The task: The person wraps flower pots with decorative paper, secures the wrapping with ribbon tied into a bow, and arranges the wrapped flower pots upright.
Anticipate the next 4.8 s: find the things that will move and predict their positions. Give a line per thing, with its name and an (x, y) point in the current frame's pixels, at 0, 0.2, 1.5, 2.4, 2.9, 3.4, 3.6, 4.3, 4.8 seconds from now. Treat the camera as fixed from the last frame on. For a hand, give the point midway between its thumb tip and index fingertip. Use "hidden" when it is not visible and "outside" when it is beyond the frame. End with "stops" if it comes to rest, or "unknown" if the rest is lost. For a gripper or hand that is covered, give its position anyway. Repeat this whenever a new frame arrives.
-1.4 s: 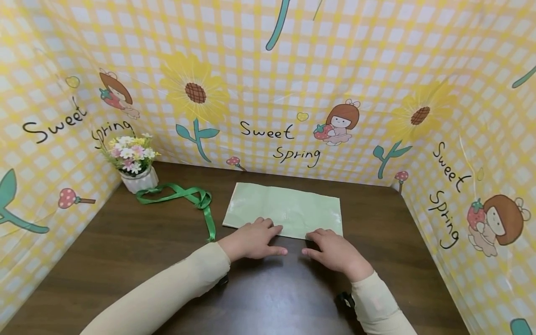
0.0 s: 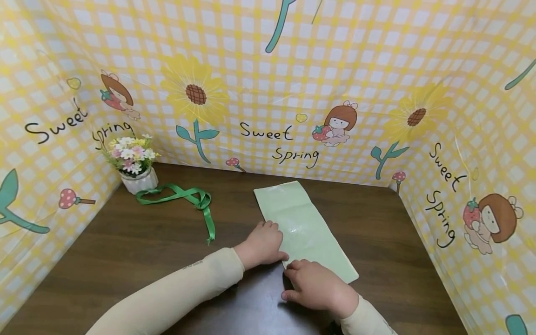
green and cream wrapping paper: (303, 229) (302, 233) (302, 238) (303, 239) (304, 239) (303, 240) (302, 243) stops
left hand: (273, 249) (274, 248) (271, 244) (272, 244) (272, 244) (274, 237) (289, 226) (322, 225) (316, 225)
right hand: (275, 285) (271, 285) (320, 237) (321, 235) (312, 243) (315, 253) (316, 253) (319, 251) (318, 249)

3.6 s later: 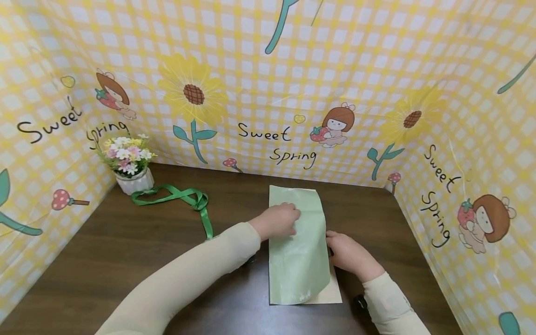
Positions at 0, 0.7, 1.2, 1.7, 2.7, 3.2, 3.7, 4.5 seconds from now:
green and cream wrapping paper: (300, 244) (299, 248) (300, 247) (297, 243) (276, 239) stops
left hand: (287, 227) (319, 225) (313, 226) (288, 214) (217, 222) (212, 228) (212, 229) (217, 234)
right hand: (314, 254) (317, 252) (316, 250) (310, 254) (318, 253) (319, 251) (319, 251) (318, 244)

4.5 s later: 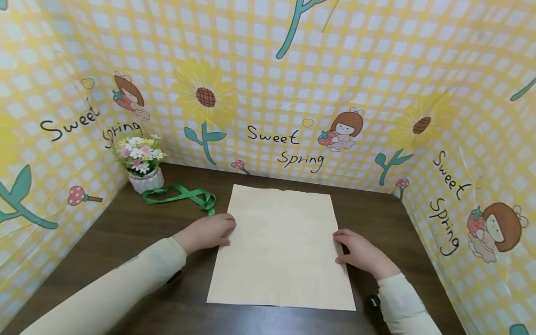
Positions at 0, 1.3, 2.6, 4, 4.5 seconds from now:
left hand: (224, 234) (131, 178) (137, 173) (245, 192) (273, 213)

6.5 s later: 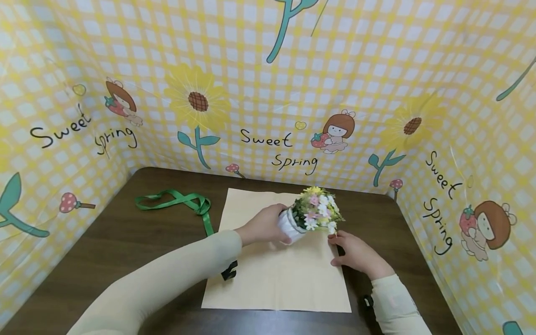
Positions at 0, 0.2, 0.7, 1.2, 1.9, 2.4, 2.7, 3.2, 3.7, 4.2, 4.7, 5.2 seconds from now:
green and cream wrapping paper: (277, 253) (277, 253) (277, 253) (277, 253) (277, 253) (277, 253) (277, 253) (275, 248) (276, 249) (274, 247) (266, 250) (253, 253)
left hand: (281, 224) (286, 224) (294, 224) (298, 226) (302, 233) (278, 220) (229, 214) (212, 220) (215, 226) (212, 230) (207, 230) (197, 219)
right hand: (319, 250) (319, 249) (319, 250) (326, 267) (308, 231) (308, 231) (308, 231) (308, 231) (307, 230) (307, 230) (301, 231) (286, 234)

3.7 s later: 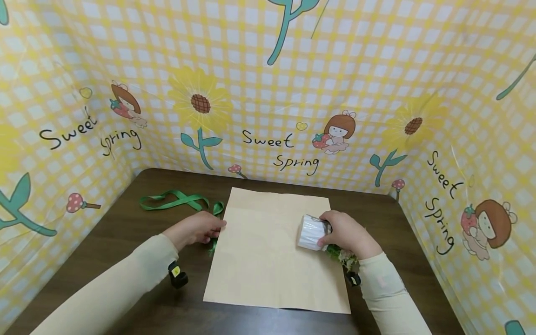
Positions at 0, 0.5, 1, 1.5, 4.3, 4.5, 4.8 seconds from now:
green and cream wrapping paper: (277, 247) (277, 245) (269, 247) (257, 250) (293, 245) stops
left hand: (218, 225) (215, 229) (210, 229) (200, 219) (278, 226) stops
right hand: (309, 230) (308, 229) (302, 231) (288, 233) unknown

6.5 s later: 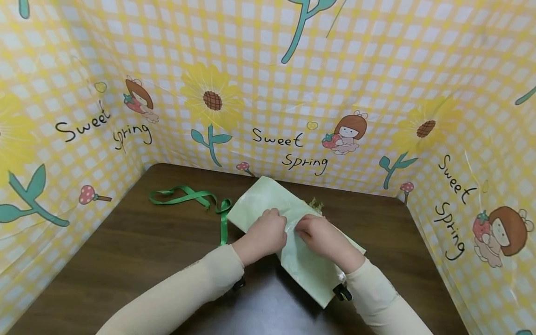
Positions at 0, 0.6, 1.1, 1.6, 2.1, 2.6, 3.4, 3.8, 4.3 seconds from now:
green and cream wrapping paper: (293, 242) (285, 214) (279, 223) (279, 226) (279, 226) (287, 215) (298, 230) stops
left hand: (273, 230) (271, 228) (222, 222) (214, 230) (232, 215) (280, 237) stops
right hand: (286, 230) (273, 237) (274, 237) (276, 234) (278, 233) (287, 234) (334, 249) (341, 253) (316, 222)

